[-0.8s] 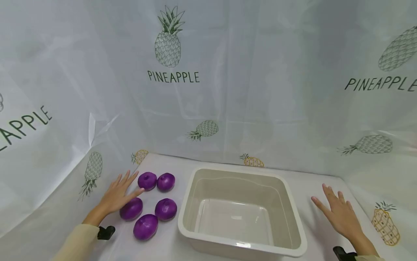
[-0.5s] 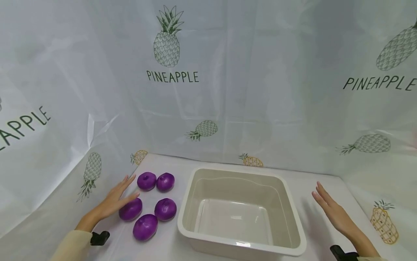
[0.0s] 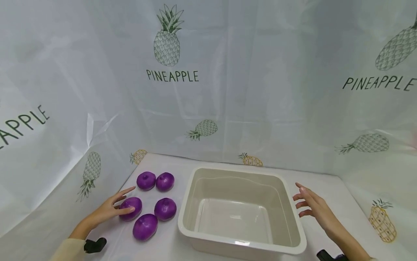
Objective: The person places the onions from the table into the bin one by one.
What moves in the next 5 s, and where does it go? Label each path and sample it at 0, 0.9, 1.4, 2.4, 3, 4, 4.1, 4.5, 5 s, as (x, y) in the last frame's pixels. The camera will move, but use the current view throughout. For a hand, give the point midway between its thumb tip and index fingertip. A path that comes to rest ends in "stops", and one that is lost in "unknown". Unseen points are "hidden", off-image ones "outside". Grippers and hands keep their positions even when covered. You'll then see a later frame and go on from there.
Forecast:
purple onion: (130, 208) (130, 207) (134, 192) (177, 167) (209, 170) (256, 204) (258, 209) (262, 219) (265, 230)
left hand: (131, 199) (133, 208) (137, 194) (181, 172) (213, 176) (261, 215) (263, 218) (268, 230) (271, 243)
right hand: (303, 189) (291, 194) stops

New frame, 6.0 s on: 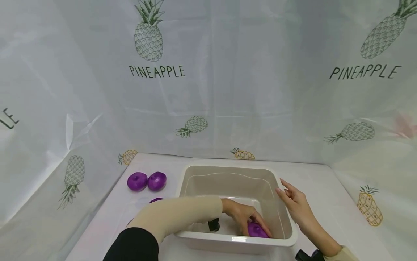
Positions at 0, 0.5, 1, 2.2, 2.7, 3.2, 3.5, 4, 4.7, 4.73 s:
left hand: (263, 243) (261, 222) (241, 187) (140, 197) (126, 226) (128, 237) (129, 234) (135, 229) (135, 233) (135, 234)

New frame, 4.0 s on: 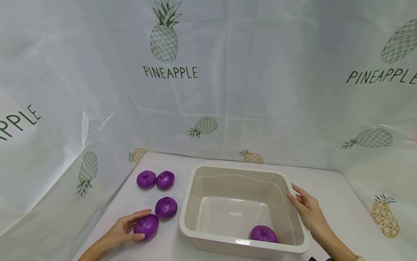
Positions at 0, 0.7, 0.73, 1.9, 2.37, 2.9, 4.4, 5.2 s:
purple onion: (146, 228) (145, 230) (145, 230) (153, 181) (186, 175) (224, 180) (241, 228) (239, 231)
left hand: (144, 226) (145, 231) (144, 231) (152, 185) (187, 179) (226, 186) (244, 238) (240, 243)

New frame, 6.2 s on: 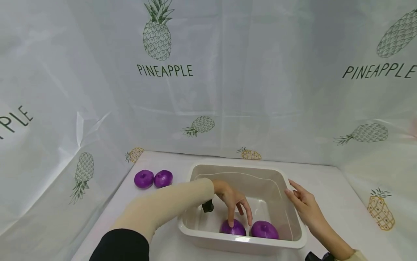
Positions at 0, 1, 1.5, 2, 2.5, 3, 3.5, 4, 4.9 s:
purple onion: (163, 206) (163, 206) (163, 206) (163, 206) (163, 205) (162, 207) (161, 198) (159, 173) (199, 173)
left hand: (243, 229) (224, 171) (187, 167) (171, 187) (166, 206) (166, 210) (163, 201) (162, 176) (203, 180)

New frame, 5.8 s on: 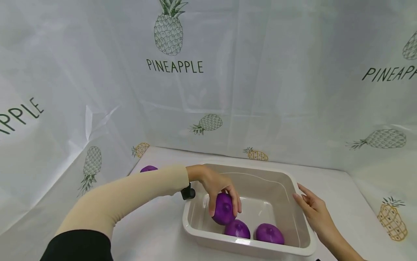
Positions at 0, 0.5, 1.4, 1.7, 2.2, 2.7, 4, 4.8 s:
purple onion: (223, 209) (219, 217) (216, 224) (214, 224) (211, 226) (211, 223) stops
left hand: (225, 220) (221, 227) (218, 238) (216, 238) (216, 235) (219, 228) (176, 158) (151, 163)

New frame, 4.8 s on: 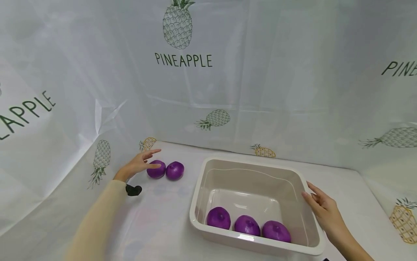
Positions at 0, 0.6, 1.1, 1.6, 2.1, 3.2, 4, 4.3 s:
purple onion: (156, 169) (155, 168) (154, 167) (156, 160) (179, 150) (263, 180) (272, 197) (274, 205)
left hand: (158, 159) (158, 166) (156, 166) (158, 159) (180, 149) (270, 182) (280, 202) (282, 211)

